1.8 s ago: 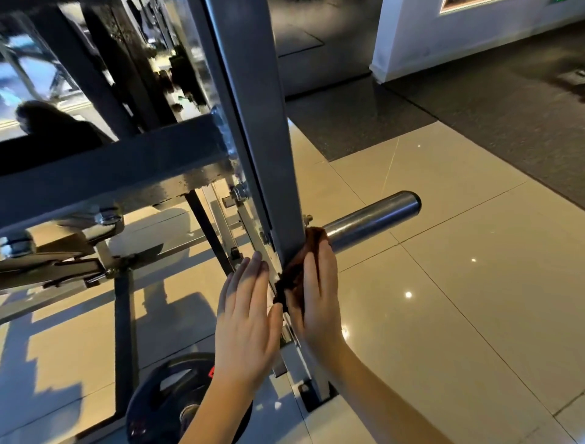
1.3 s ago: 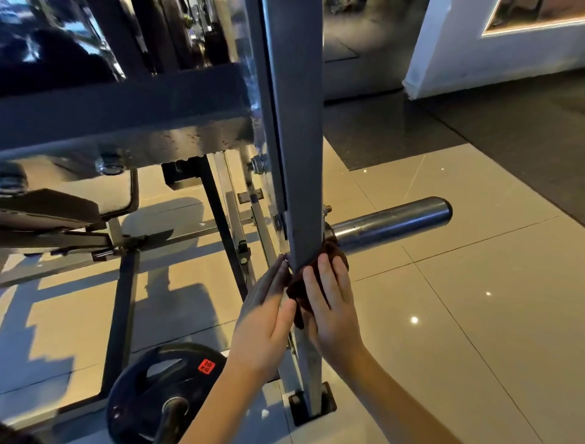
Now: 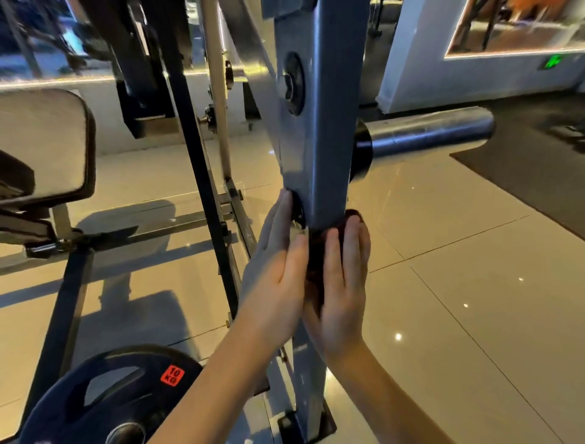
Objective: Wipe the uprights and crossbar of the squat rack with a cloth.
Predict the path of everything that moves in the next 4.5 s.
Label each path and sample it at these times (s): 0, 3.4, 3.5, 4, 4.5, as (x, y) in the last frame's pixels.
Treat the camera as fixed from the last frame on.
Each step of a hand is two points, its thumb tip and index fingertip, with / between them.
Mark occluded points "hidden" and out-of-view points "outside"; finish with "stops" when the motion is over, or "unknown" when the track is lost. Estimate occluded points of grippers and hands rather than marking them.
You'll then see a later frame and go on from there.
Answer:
dark red cloth: (327, 247) (317, 312) (321, 321) (327, 318) (320, 288)
left hand: (303, 234)/(320, 216) (300, 332)/(307, 304) (307, 328)/(308, 293) (307, 300)/(310, 311) (295, 293)/(315, 288)
right hand: (299, 258)/(334, 221) (309, 313)/(337, 269) (320, 327)/(345, 278) (349, 310)/(346, 276) (327, 290)/(323, 268)

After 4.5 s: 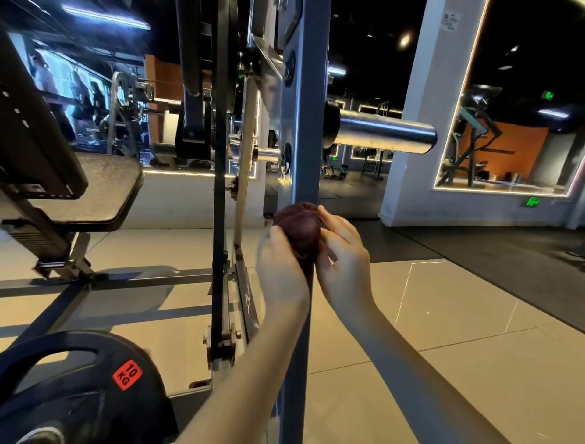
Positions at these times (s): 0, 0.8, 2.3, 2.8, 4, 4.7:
dark red cloth: (300, 231) (278, 218) (273, 185) (272, 206) (271, 283) (272, 321)
left hand: (277, 220)/(295, 221) (284, 207)/(280, 194) (279, 179)/(284, 165) (276, 202)/(283, 189) (278, 284)/(274, 265) (282, 319)/(275, 302)
right hand: (307, 239)/(305, 222) (305, 206)/(316, 177) (307, 212)/(320, 182) (309, 212)/(320, 183) (308, 232)/(320, 203) (308, 240)/(318, 210)

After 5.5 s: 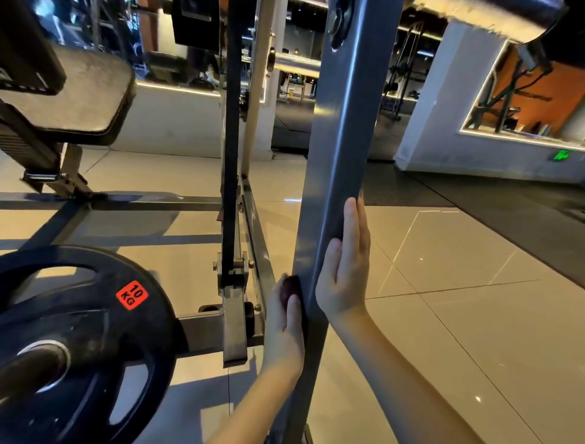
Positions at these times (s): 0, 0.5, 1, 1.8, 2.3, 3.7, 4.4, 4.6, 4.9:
dark red cloth: (290, 291) (288, 299) (287, 312) (286, 342) (281, 361) (333, 347) (319, 341) (312, 338) (309, 356)
left hand: (297, 293)/(291, 272) (296, 296)/(290, 279) (290, 313)/(287, 298) (288, 347)/(281, 327) (283, 364)/(278, 347) (310, 312)/(306, 300) (305, 307)/(295, 278) (305, 305)/(295, 277) (310, 306)/(293, 274)
right hand: (341, 233)/(352, 201) (343, 234)/(356, 203) (345, 234)/(358, 202) (310, 337)/(323, 296) (310, 344)/(324, 305) (356, 337)/(340, 331) (315, 346)/(335, 317) (317, 338)/(336, 311) (320, 354)/(333, 326)

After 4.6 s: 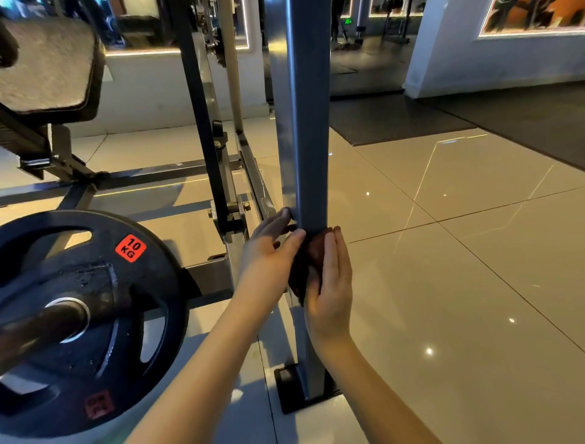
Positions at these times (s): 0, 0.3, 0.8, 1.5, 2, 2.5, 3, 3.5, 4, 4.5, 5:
dark red cloth: (311, 261) (312, 279) (312, 270) (329, 271) (324, 252) (320, 236) (325, 230) (313, 195) (318, 108) (332, 84) outside
left hand: (298, 229)/(286, 205) (304, 230)/(284, 203) (308, 230)/(292, 202) (308, 233)/(288, 219) (299, 237)/(303, 251) (291, 227)/(305, 232) (303, 191)/(308, 200) (300, 195)/(314, 210) (310, 169)/(320, 136) (313, 113)/(272, 64) (333, 81)/(287, 35)
right hand: (315, 259)/(333, 232) (322, 275)/(334, 249) (320, 267)/(328, 238) (339, 243)/(339, 223) (333, 213)/(321, 207) (322, 195)/(307, 192) (321, 195)/(309, 200) (316, 178)/(305, 163) (323, 105)/(317, 65) (339, 95)/(325, 47) outside

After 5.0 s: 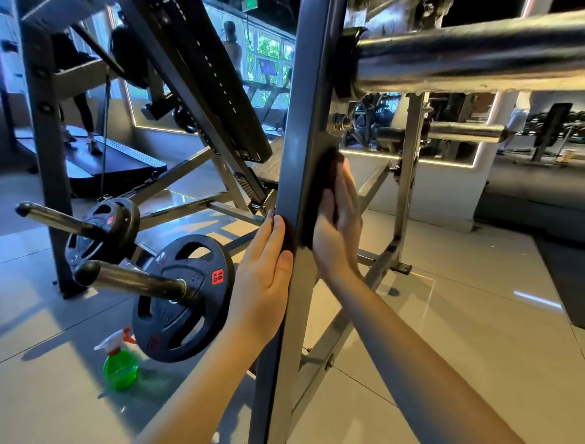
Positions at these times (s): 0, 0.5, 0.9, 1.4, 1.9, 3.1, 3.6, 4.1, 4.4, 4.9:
dark red cloth: (324, 188) (323, 188) (314, 216) (307, 263) (310, 252) (296, 334) (291, 359) (289, 374) (295, 336) (301, 317)
left hand: (287, 249)/(275, 213) (284, 250)/(277, 215) (284, 264)/(275, 222) (285, 266)/(271, 225) (276, 277)/(270, 240) (269, 340)/(262, 307) (262, 387)/(254, 356) (265, 388)/(254, 356) (271, 360)/(259, 328) (292, 314)/(275, 294)
right hand: (326, 191)/(340, 164) (322, 190)/(328, 169) (313, 222)/(321, 196) (304, 269)/(318, 237) (312, 257)/(327, 224) (296, 336)/(309, 302) (292, 367)/(303, 334) (287, 382)/(300, 346) (293, 348)/(304, 315) (291, 328)/(306, 289)

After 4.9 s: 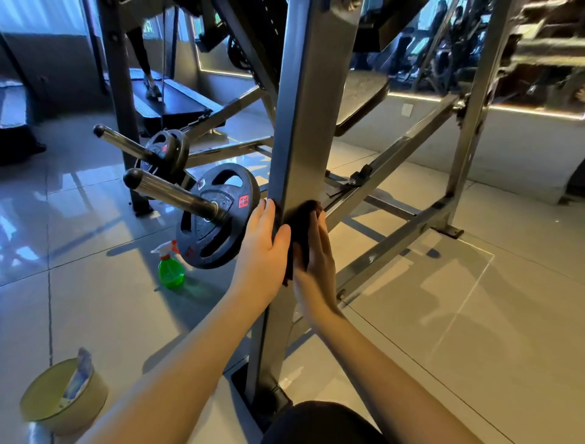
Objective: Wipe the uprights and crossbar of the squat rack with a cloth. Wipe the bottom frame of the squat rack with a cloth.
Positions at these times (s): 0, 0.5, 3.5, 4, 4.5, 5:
dark red cloth: (302, 233) (303, 214) (311, 305) (332, 290) (342, 280) (350, 273)
left hand: (286, 222)/(277, 206) (278, 220)/(268, 187) (334, 309)/(301, 301) (312, 355)/(300, 327) (323, 319)/(313, 293) (334, 309)/(320, 282)
right hand: (291, 241)/(310, 208) (301, 218)/(313, 192) (315, 324)/(302, 310) (334, 285)/(323, 282) (344, 277)/(339, 279) (355, 279)/(348, 273)

